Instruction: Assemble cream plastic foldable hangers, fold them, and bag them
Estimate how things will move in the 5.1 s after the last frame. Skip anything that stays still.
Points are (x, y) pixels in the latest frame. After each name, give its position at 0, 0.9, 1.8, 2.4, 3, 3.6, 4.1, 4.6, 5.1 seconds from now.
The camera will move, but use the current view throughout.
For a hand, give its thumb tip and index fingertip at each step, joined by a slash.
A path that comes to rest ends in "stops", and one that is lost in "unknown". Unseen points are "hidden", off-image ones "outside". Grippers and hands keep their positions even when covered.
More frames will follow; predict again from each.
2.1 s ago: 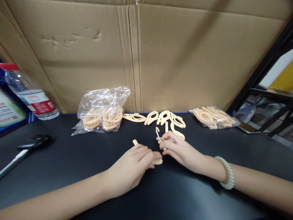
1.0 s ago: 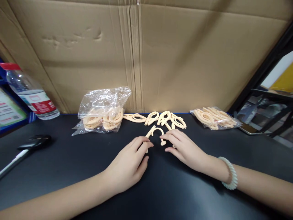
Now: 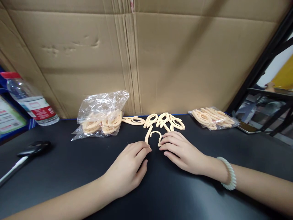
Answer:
left hand: (145, 159)/(153, 152) (146, 162)/(157, 154) (146, 162)/(156, 157) stops
right hand: (166, 153)/(161, 152) (167, 152)/(162, 154) (168, 151)/(163, 155) (168, 151)/(165, 155) (168, 151)/(164, 155) (169, 150)/(165, 154) (179, 127)/(174, 120) (178, 127)/(176, 124) (183, 120)/(180, 120)

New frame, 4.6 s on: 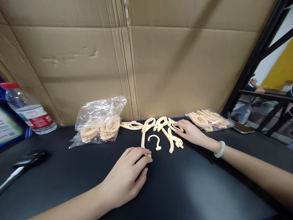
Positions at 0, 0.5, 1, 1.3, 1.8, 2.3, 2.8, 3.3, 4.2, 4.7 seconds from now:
cream foldable hanger body: (176, 126) (176, 123) (181, 124) (187, 118) (165, 150) (160, 159) (149, 168) (149, 173) (154, 164) (151, 173)
left hand: (143, 167)/(154, 163) (143, 167)/(154, 164) (144, 168)/(154, 165) (144, 169)/(154, 166) (145, 174)/(158, 161) (145, 176)/(158, 165) (135, 165)/(136, 170) (135, 173)/(137, 173) (143, 168)/(153, 164) (147, 163)/(154, 156)
right hand: (175, 130)/(173, 127) (180, 124)/(177, 123) (186, 124)/(187, 127) (188, 117)/(187, 122) (168, 144)/(169, 154) (165, 161)/(171, 166) (166, 152)/(170, 153) (171, 140)/(176, 143) (165, 157)/(166, 160) (167, 162)/(164, 166)

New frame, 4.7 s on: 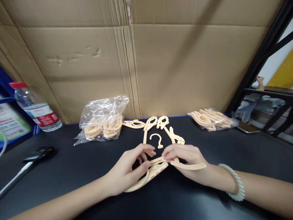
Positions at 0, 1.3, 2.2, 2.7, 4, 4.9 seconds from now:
cream foldable hanger body: (153, 170) (146, 186) (134, 165) (144, 168) (155, 157) (141, 150)
left hand: (150, 161)/(156, 154) (155, 168)/(150, 179) (148, 148)/(151, 151) (147, 151)/(147, 145) (153, 151)/(154, 157) (144, 140)/(144, 151)
right hand: (169, 160)/(166, 163) (170, 186)/(172, 184) (185, 134)/(181, 127) (163, 173)/(151, 169) (168, 159)/(168, 163) (177, 137)/(171, 137)

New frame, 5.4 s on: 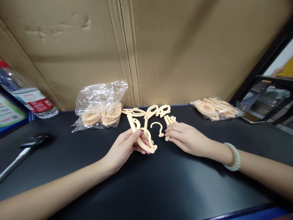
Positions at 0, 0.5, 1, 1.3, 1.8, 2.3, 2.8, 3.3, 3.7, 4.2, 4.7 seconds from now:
cream foldable hanger body: (141, 139) (147, 145) (147, 151) (147, 154) (147, 137) (157, 148) (158, 153) (132, 163) (127, 156) (138, 154) (145, 154)
small cream hanger end piece: hidden hidden hidden hidden hidden hidden hidden (178, 127) (185, 124) (183, 118) (183, 118)
left hand: (145, 129)/(145, 139) (151, 136)/(152, 136) (153, 140)/(154, 141) (154, 141)/(155, 141) (143, 137)/(146, 128) (150, 149)/(155, 146) (148, 153)/(148, 157) (146, 137)/(149, 145) (142, 129)/(142, 137) (142, 129)/(135, 134) (144, 133)/(137, 132)
right hand: (170, 138)/(167, 141) (171, 150)/(157, 146) (169, 152)/(158, 149) (167, 151)/(155, 139) (169, 133)/(167, 130) (163, 148)/(163, 157) (160, 154)/(168, 164) (178, 132)/(174, 136) (191, 122)/(183, 126) (174, 147)/(161, 144) (164, 162)/(162, 155)

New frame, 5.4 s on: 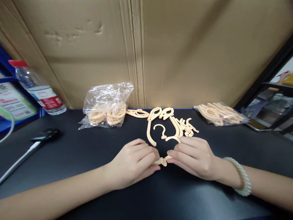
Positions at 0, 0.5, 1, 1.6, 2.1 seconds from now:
cream foldable hanger body: (158, 161) (160, 160) (160, 160) (143, 140) (140, 138)
cream plastic hanger hook: hidden hidden hidden (174, 135) (165, 133)
left hand: (158, 164)/(160, 163) (156, 162)/(154, 167) (155, 161)/(155, 167) (143, 150)/(153, 147) (148, 151)/(152, 149)
right hand: (169, 159)/(171, 156) (171, 158)/(170, 156) (171, 155)/(167, 154) (176, 139)/(170, 139) (174, 139)/(165, 138)

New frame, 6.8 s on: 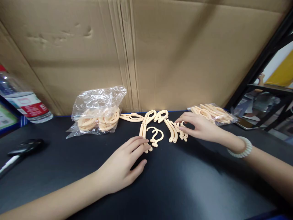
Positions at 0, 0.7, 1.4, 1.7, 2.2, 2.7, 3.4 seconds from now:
folded cream plastic hanger: (161, 116) (161, 116) (161, 116) (161, 116) (163, 116) (164, 112) (153, 153)
small cream hanger end piece: (188, 131) (188, 131) (185, 126) (187, 124) stops
small cream hanger end piece: (183, 126) (183, 129) (180, 122) (181, 121) stops
left hand: (144, 159)/(153, 150) (141, 158)/(149, 149) (141, 157)/(149, 147) (141, 159)/(152, 151) (139, 159)/(151, 152) (140, 159)/(152, 152) (155, 165)/(157, 163)
right hand: (180, 127)/(176, 125) (186, 144)/(178, 132) (179, 123)/(176, 122) (172, 115)/(161, 113) (169, 118)/(160, 116) (171, 117)/(163, 109) (158, 166)/(153, 145)

